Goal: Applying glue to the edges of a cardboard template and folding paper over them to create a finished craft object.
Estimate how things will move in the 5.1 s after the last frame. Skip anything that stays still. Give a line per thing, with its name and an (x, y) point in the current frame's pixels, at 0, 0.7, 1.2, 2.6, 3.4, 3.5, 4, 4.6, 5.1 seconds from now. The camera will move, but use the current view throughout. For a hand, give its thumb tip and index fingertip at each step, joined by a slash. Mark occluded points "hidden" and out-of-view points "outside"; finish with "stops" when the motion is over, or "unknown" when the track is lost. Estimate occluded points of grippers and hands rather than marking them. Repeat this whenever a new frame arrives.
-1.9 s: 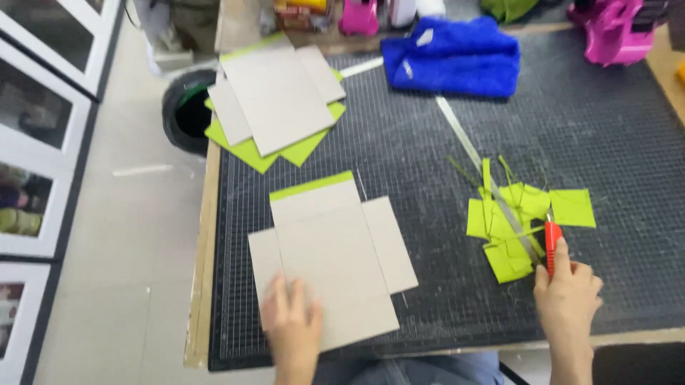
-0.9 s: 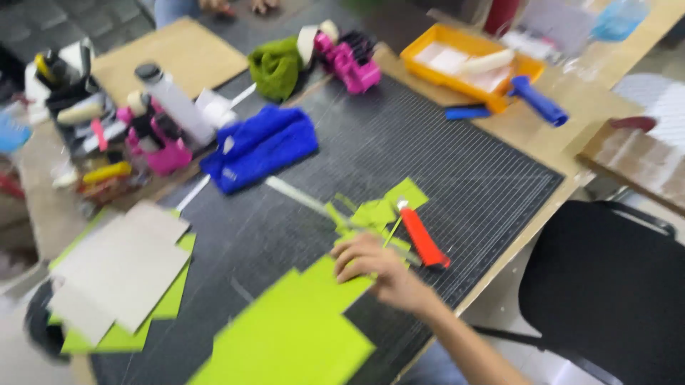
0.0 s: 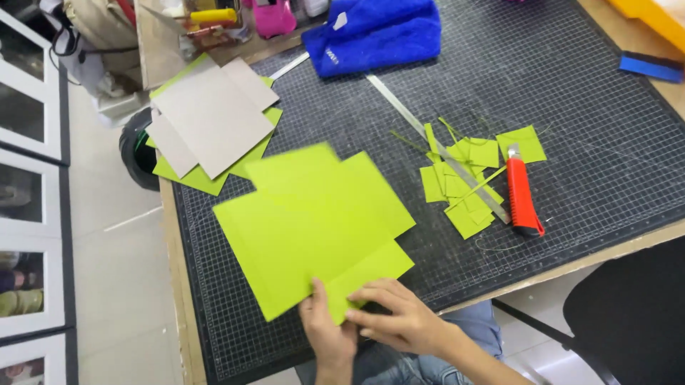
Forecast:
green and grey cardboard box template: (316, 230) (292, 232) (338, 235) (340, 241) (329, 249) (329, 249) (328, 249) (331, 247) (338, 248)
blue and black scraper: (651, 66) hidden hidden hidden (316, 191) (319, 195) (314, 193) (302, 175) (285, 209)
left hand: (347, 305)/(313, 282) (308, 338)/(269, 313) (306, 308)/(322, 303) (306, 242)/(286, 206) (352, 241)/(310, 220) (352, 240)/(309, 220) (351, 240)/(308, 220) (350, 241)/(310, 221) (350, 251)/(338, 233)
right hand: (374, 331)/(349, 309) (457, 239)/(445, 198) (439, 241)/(432, 203) (500, 128)/(484, 108) (340, 192)/(335, 184) (343, 191)/(337, 184) (337, 187)/(332, 183) (329, 173)/(323, 173) (309, 203)/(304, 202)

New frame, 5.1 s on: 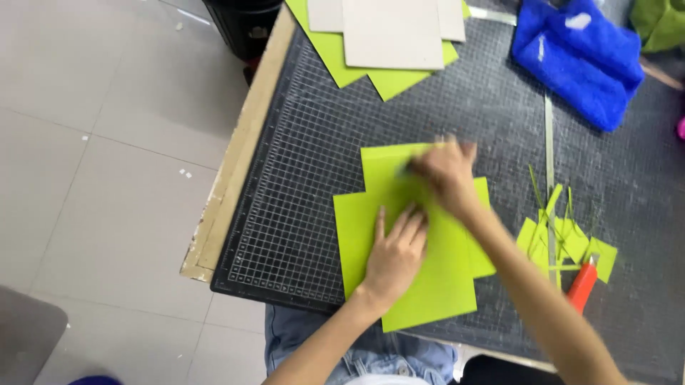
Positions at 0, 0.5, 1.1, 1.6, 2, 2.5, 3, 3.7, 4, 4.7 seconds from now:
blue and black scraper: (410, 168) (381, 160) (362, 241) (346, 188) (377, 253) (463, 241) (431, 283) (456, 284) (463, 267) (487, 176)
left hand: (424, 246)/(430, 224) (421, 312)/(431, 271) (412, 336)/(427, 319) (411, 350)/(418, 341) (407, 354)/(412, 350) (413, 356)/(412, 353) (399, 338)/outside (396, 319)/(427, 323) (389, 310)/(426, 314) (381, 306)/(418, 314)
right hand: (412, 171)/(412, 167) (393, 174)/(386, 172) (374, 231)/(361, 223) (347, 203)/(336, 175) (403, 267)/(396, 256) (456, 258)/(465, 242) (437, 297)/(443, 284) (465, 300)/(477, 281) (477, 279)/(492, 261) (494, 188)/(512, 170)

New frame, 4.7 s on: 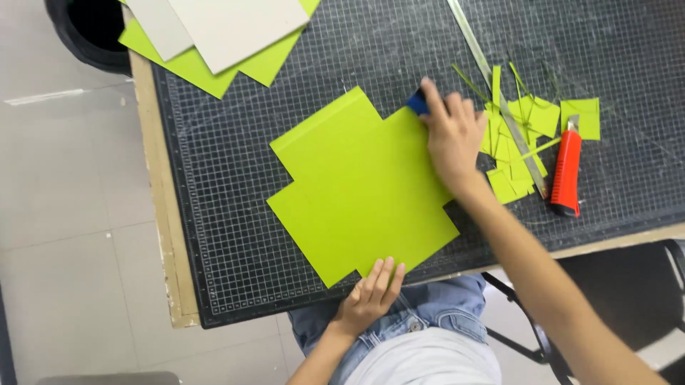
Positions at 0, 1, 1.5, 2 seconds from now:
green and grey cardboard box template: (366, 187) (367, 210) (350, 184) (338, 165)
blue and black scraper: (420, 102) (608, 157) (619, 178) (619, 178)
left hand: (370, 275)/(404, 268) (337, 221)/(326, 198) unknown
right hand: (426, 112)/(427, 87) (613, 159)/(632, 137) outside outside

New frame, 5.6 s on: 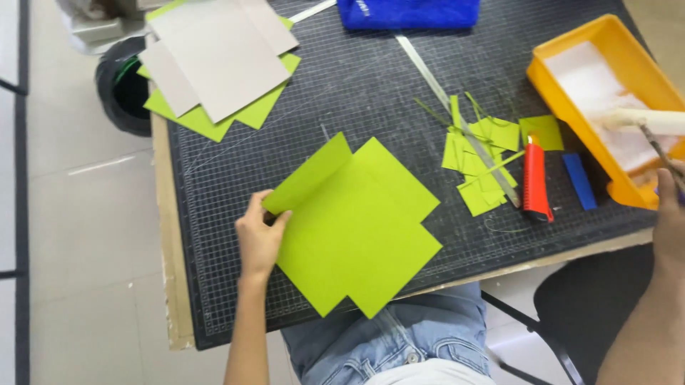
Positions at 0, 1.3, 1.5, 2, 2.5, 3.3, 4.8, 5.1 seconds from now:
green and grey cardboard box template: (351, 227) (353, 220) (349, 218) (344, 218) (336, 214) (352, 225) (353, 206) (376, 216)
blue and black scraper: (582, 180) (569, 156) (413, 169) (391, 157) (334, 174) (359, 169) (491, 205) (491, 205)
wooden glue brush: (664, 156) (664, 156) (664, 156) (664, 156) (664, 156) (664, 156) (664, 156) (676, 181)
left hand: (290, 213)/(279, 194) (297, 164)/(291, 153) (293, 163)/(289, 151) (294, 164)/(291, 155) (277, 159)/(288, 153) (292, 169)/(289, 155) (331, 270)/(346, 261) (396, 301)/(397, 278)
right hand: (661, 171)/(670, 165) (574, 162)/(582, 152) (411, 185)/(399, 178) (400, 175)/(373, 168) (331, 193)/(312, 189) (343, 190)/(332, 183) (650, 231)/(658, 205) (676, 213)/(675, 193)

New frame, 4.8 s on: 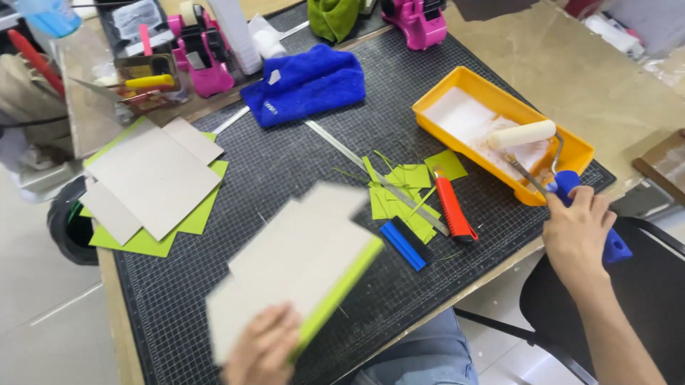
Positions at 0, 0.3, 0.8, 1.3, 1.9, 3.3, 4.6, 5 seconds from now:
green and grey cardboard box template: (291, 280) (317, 282) (308, 285) (312, 286) (317, 288) (325, 255) (301, 274) (290, 267)
wooden glue brush: (532, 179) (540, 182) (488, 124) (525, 144) (562, 141) (503, 253) (498, 295) (485, 310)
left hand: (284, 348)/(295, 335) (353, 359)/(348, 335) (325, 369)/(320, 339) (319, 365)/(321, 350) (337, 378)/(327, 350) (345, 295)/(340, 276) (342, 326)/(331, 297) (342, 324)/(329, 294)
right hand: (554, 222)/(550, 198) (557, 204)/(549, 188) (480, 122)/(481, 122) (514, 141)/(513, 142) (554, 134)/(548, 136) (485, 250)/(481, 254) (448, 281)/(439, 286) (438, 289)/(429, 279)

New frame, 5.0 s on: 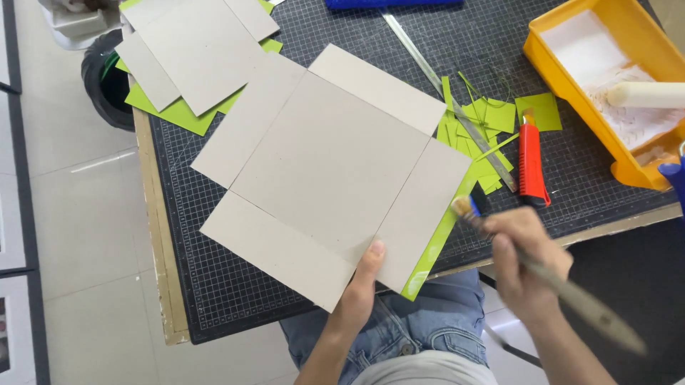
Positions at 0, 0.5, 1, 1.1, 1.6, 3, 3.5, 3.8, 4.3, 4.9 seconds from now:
green and grey cardboard box template: (334, 171) (318, 160) (314, 172) (312, 166) (329, 165) hidden hidden hidden (294, 168) (281, 159)
wooden glue brush: (548, 274) (526, 310) (533, 329) (545, 301) (570, 255) (623, 232) (633, 228) (632, 226) (595, 245) (547, 281)
left hand: (380, 244)/(367, 212) (387, 235)/(375, 208) (368, 227)/(371, 210) (370, 225)/(373, 205) (375, 240)/(356, 206) unknown
right hand: (500, 238)/(490, 225) (475, 271)/(464, 262) (474, 310)/(452, 300) (491, 267)/(474, 256) (499, 240)/(482, 237) (553, 203)/(533, 198) (571, 201)/(545, 187) (563, 197)/(537, 184) (543, 189)/(525, 183) (484, 260)/(464, 250)

